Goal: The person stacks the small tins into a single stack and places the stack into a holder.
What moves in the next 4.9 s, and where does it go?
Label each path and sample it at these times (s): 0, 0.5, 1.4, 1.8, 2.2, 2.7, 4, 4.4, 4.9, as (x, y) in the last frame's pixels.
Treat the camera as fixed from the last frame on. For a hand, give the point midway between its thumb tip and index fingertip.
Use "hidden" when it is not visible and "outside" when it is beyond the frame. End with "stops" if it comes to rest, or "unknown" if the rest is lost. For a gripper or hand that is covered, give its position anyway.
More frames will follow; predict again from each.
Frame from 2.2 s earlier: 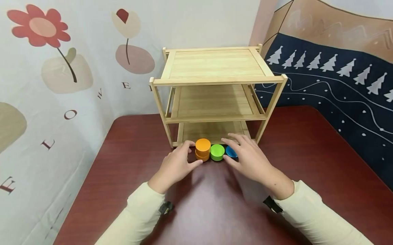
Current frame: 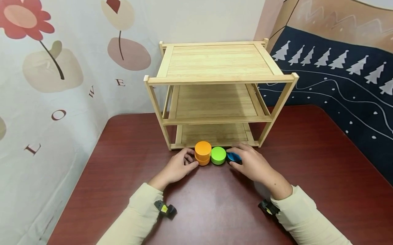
blue round tin: (233, 157) (234, 158) (233, 158) (234, 158) (234, 158) (234, 157) (227, 157) (224, 153) (218, 149)
right hand: (222, 157) (224, 157) (224, 159) (225, 158) (225, 157) (224, 157) (217, 158) (214, 153) (208, 150)

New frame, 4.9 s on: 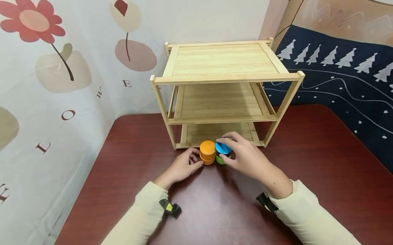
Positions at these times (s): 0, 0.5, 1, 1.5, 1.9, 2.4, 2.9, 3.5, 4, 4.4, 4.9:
blue round tin: (223, 148) (220, 145) (217, 145) (214, 144) (212, 144) stops
right hand: (213, 149) (210, 146) (206, 146) (204, 145) (201, 145) (199, 145) unknown

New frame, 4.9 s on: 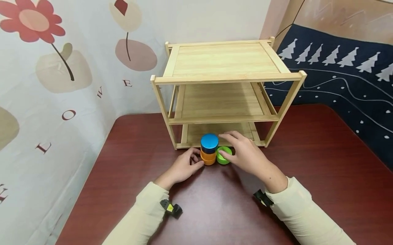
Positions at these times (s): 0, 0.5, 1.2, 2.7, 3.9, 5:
right hand: (213, 144) (214, 148) (213, 152) (213, 156) stops

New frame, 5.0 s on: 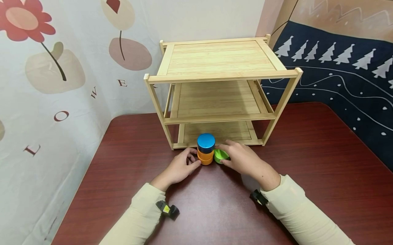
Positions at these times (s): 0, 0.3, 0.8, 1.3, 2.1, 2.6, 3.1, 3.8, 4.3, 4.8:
green round tin: (221, 156) (221, 155) (222, 154) (223, 152) (224, 150) (224, 148) (224, 147) stops
right hand: (213, 156) (213, 155) (214, 154) (213, 152) (214, 149) (214, 148) stops

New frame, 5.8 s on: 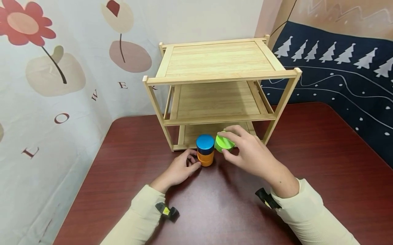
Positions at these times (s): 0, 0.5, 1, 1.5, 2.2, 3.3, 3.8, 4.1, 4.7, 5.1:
green round tin: (225, 142) (220, 138) (215, 135) (209, 135) (206, 137) stops
right hand: (215, 142) (211, 138) (205, 136) (200, 136) (196, 138) stops

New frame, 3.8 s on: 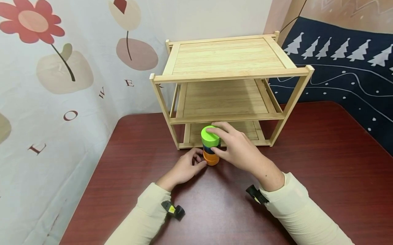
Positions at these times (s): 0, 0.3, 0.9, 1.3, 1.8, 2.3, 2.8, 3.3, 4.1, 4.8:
right hand: (203, 139) (204, 139) (204, 139) (205, 139) (210, 138) (219, 140) (218, 145) (215, 151) (214, 154) (213, 157)

